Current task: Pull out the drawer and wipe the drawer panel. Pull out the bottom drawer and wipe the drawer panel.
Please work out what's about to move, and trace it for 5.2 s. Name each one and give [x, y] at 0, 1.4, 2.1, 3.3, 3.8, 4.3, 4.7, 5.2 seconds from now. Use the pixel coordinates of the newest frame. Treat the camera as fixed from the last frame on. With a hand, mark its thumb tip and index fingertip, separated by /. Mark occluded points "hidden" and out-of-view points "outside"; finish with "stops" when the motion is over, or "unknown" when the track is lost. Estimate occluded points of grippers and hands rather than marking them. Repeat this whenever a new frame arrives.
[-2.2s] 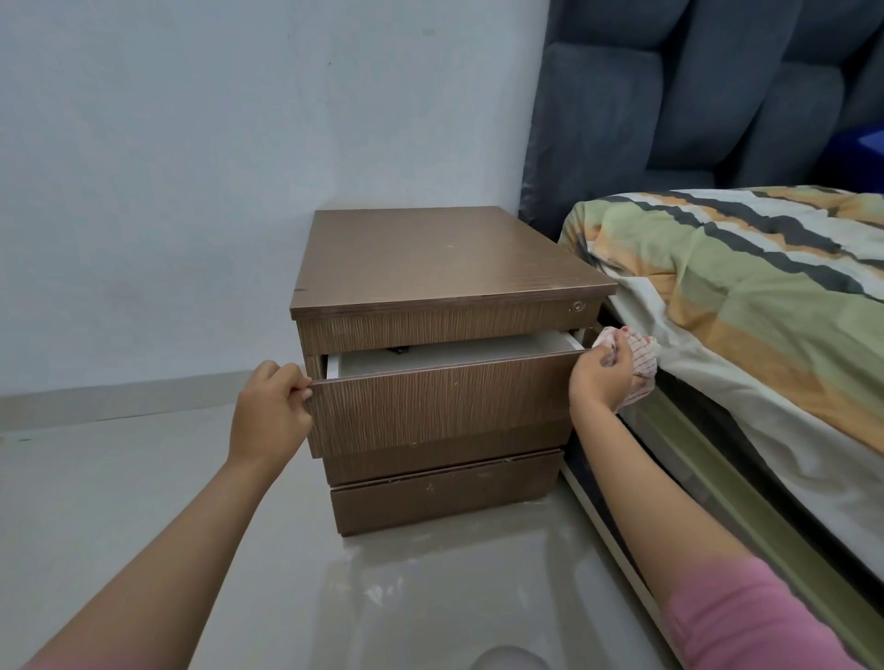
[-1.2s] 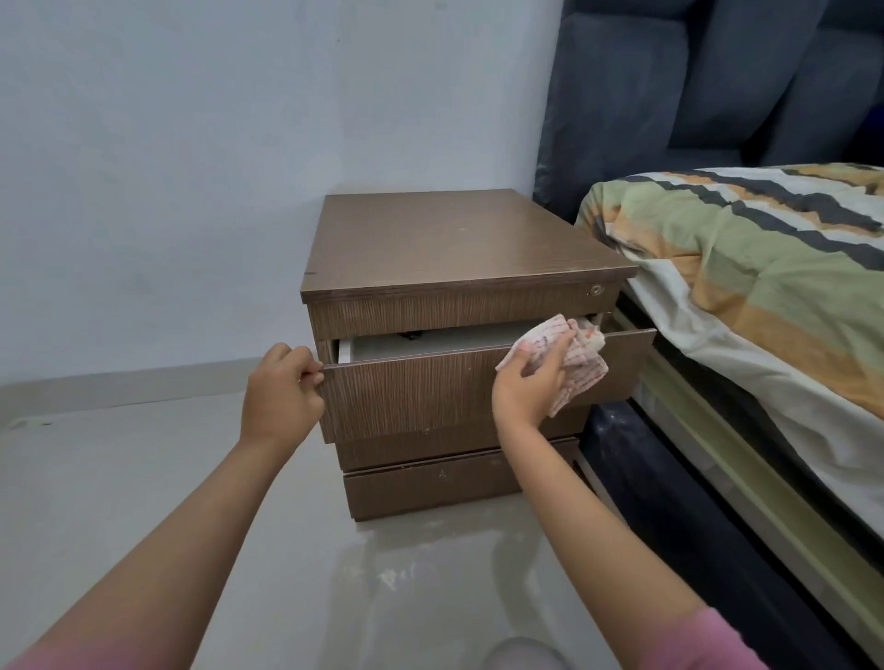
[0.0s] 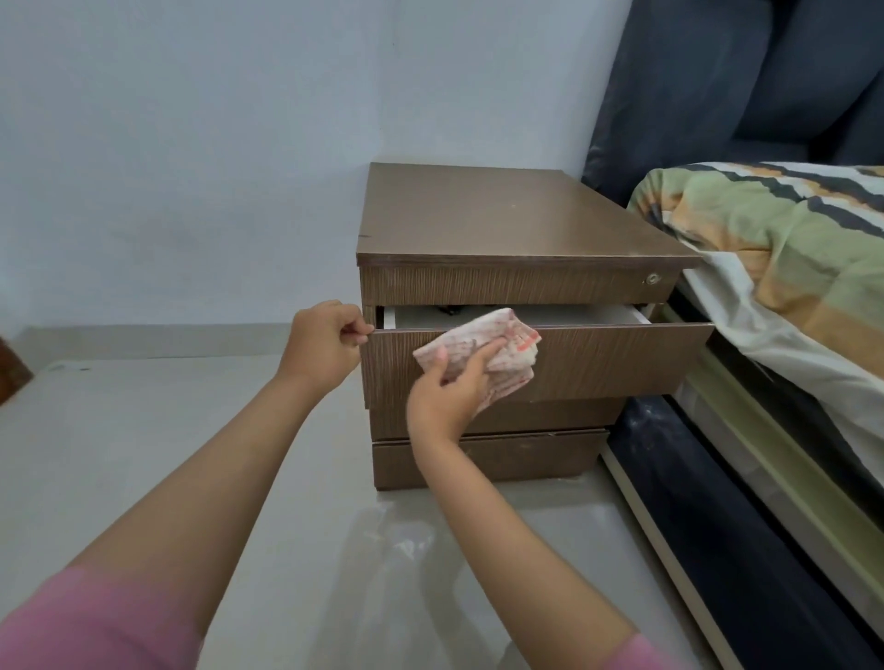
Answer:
pink and white checked rag: [486, 351] [546, 345] [682, 339] [656, 366] [637, 347] [633, 339] [628, 339] [622, 343]
brown wood-grain drawer: [541, 365] [522, 362] [539, 367] [538, 367] [534, 350] [530, 345] stops
left hand: [348, 338]/[362, 339] [351, 336]/[363, 339] [349, 340]/[364, 339] [350, 336]/[365, 330] [354, 312]/[364, 305] [382, 337]/[370, 305] [382, 389]/[364, 376] [370, 388]/[374, 382]
right hand: [444, 349]/[505, 337] [500, 333]/[554, 316] [649, 327]/[690, 303] [632, 356]/[679, 353] [613, 339]/[657, 332] [608, 337]/[653, 328] [604, 337]/[648, 327] [607, 348]/[642, 335]

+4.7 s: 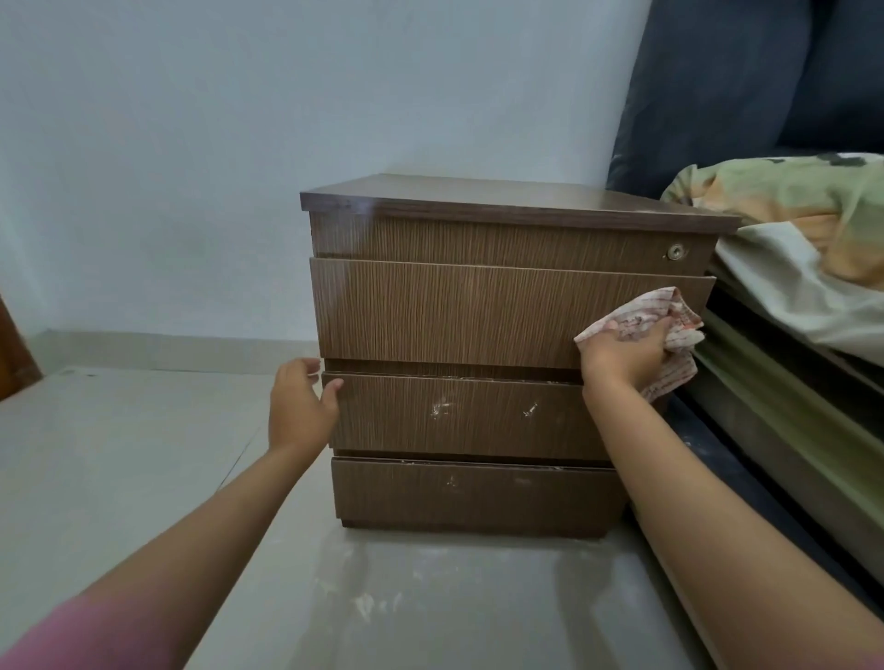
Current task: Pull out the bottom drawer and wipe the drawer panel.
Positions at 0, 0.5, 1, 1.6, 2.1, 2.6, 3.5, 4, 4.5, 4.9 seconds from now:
pink and white checked rag: [649, 332] [640, 337] [451, 374] [413, 426] [429, 419] [452, 420] [559, 419] [600, 421] [646, 424] [647, 422]
brown wood-grain drawer: [483, 417] [487, 417] [510, 433] [510, 433] [508, 435] [519, 437] [493, 433] stops
left hand: [336, 375]/[317, 360] [324, 376]/[331, 371] [322, 392]/[327, 384] stops
right hand: [616, 329]/[675, 317] [620, 340]/[668, 327] [441, 382]/[468, 337] [417, 412]/[429, 391] [404, 406]/[406, 387] [443, 408]/[446, 387] [559, 398]/[568, 387] [606, 400]/[614, 389] [643, 402]/[656, 383] [642, 403]/[682, 394]

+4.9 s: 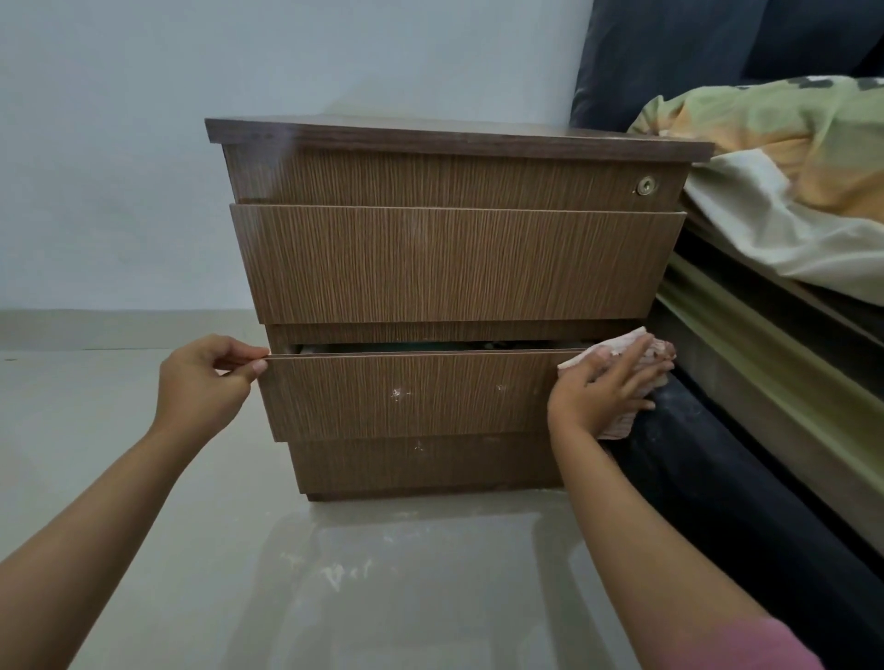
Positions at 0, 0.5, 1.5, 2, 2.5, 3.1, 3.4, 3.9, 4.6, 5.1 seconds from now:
pink and white checked rag: [613, 370] [601, 398] [612, 362] [601, 375] [571, 398] [494, 384] [472, 410] [426, 401] [375, 406] [334, 391]
brown wood-grain drawer: [453, 395] [454, 395] [452, 395] [450, 396] [451, 396] [442, 395] [440, 385] [437, 393] stops
right hand: [608, 351]/[648, 339] [610, 385]/[646, 395] [604, 350]/[627, 335] [599, 357]/[648, 353] [574, 379]/[619, 391] [491, 365]/[544, 374] [445, 392]/[503, 392] [390, 385]/[452, 378] [334, 389]/[406, 382] [286, 367]/[365, 361]

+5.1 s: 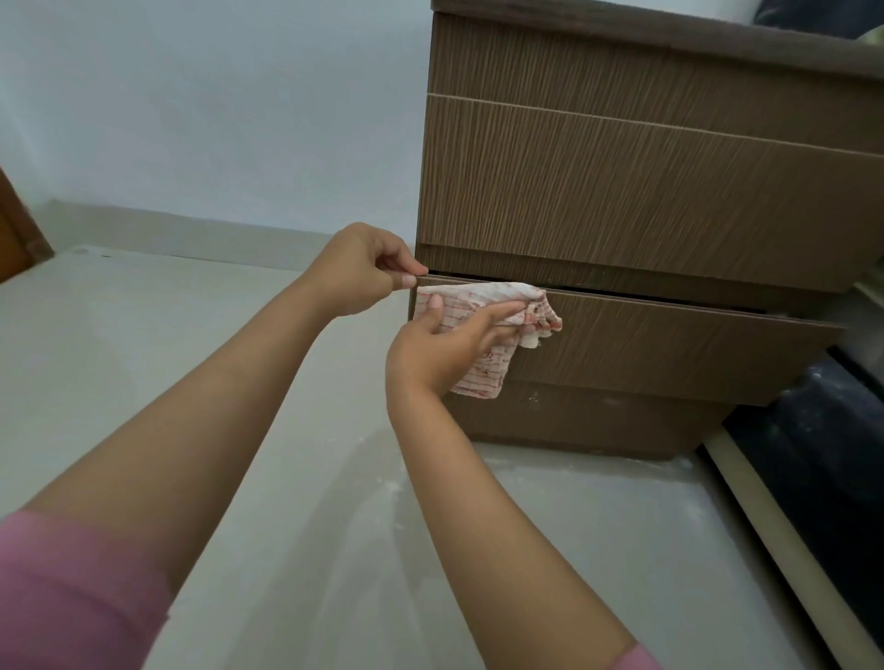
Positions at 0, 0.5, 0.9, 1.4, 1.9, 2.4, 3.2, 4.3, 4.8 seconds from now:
pink and white checked rag: [486, 326] [511, 369] [611, 344] [635, 330] [625, 332] [625, 334] [614, 386] [520, 409] [490, 400]
left hand: [411, 280]/[420, 275] [408, 279]/[423, 274] [405, 276]/[419, 272] [406, 263]/[418, 256] [407, 370]/[400, 354] [411, 364]/[409, 365] [407, 388]/[402, 389] stops
right hand: [439, 293]/[522, 299] [467, 345]/[546, 349] [565, 320]/[648, 326] [605, 307]/[678, 316] [602, 309]/[672, 320] [600, 309]/[667, 323] [608, 377]/[670, 370] [480, 405]/[531, 382] [464, 397]/[500, 377]

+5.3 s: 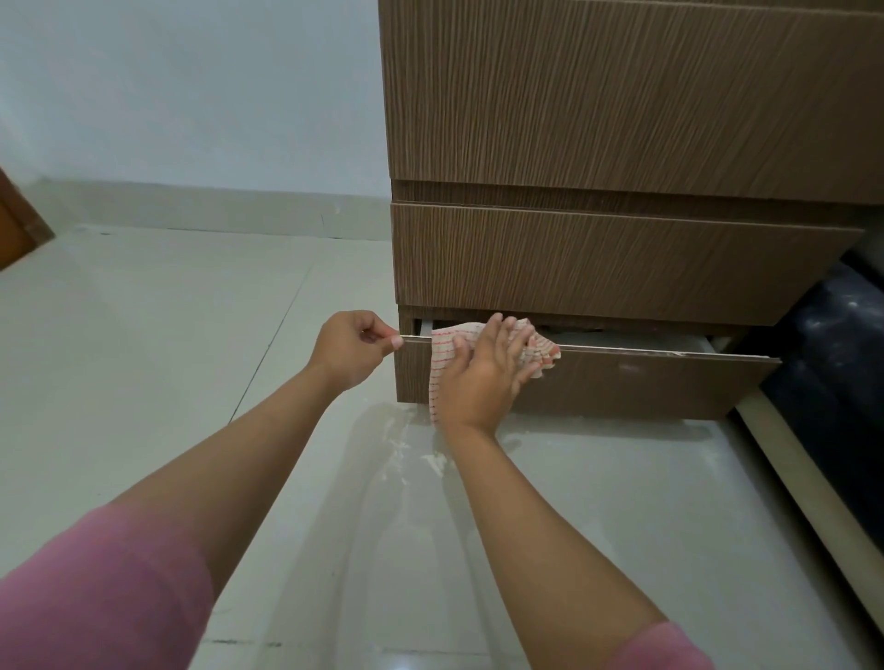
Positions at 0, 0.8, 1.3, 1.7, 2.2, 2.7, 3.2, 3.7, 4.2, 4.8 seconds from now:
pink and white checked rag: [486, 354] [515, 358] [579, 363] [625, 366] [683, 373] [732, 373] [735, 382] [690, 395] [643, 398] [578, 399]
right hand: [461, 334]/[495, 317] [500, 342]/[505, 334] [566, 347]/[576, 338] [612, 350]/[622, 339] [678, 354]/[685, 345] [738, 358]/[750, 347] [727, 362]/[777, 366] [710, 373]/[731, 387] [645, 377]/[689, 385] [568, 372]/[619, 384]

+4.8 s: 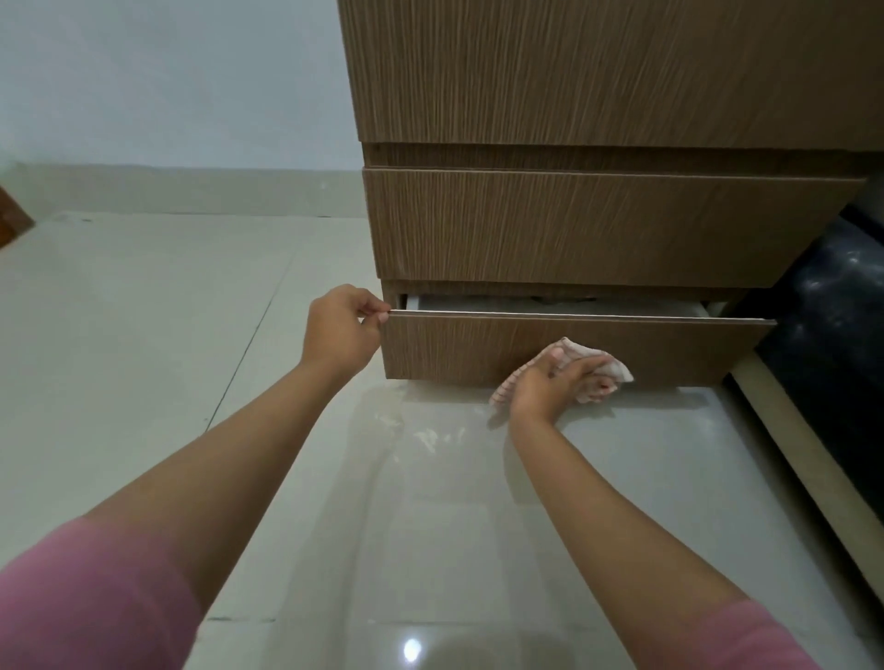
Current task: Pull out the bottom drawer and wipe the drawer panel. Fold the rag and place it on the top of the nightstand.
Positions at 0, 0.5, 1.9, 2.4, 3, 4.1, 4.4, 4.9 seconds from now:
pink and white checked rag: [569, 370] [515, 370] [446, 362] [568, 339] [600, 318] [546, 319] [478, 349] [445, 371]
brown wood-grain drawer: [564, 345] [557, 347] [542, 348] [551, 342] [555, 330] [561, 336] stops
left hand: [378, 313]/[386, 310] [377, 309]/[386, 307] [376, 307]/[386, 305] [375, 304]/[386, 305] [380, 292]/[387, 290] [394, 310]/[390, 296] [401, 315]/[397, 290] [429, 337]/[439, 307]
right hand: [558, 343]/[611, 354] [494, 348]/[550, 353] [397, 363]/[448, 338] [517, 334]/[575, 313] [550, 313]/[606, 290] [524, 328]/[537, 301] [489, 352]/[484, 318] [458, 360]/[442, 338]

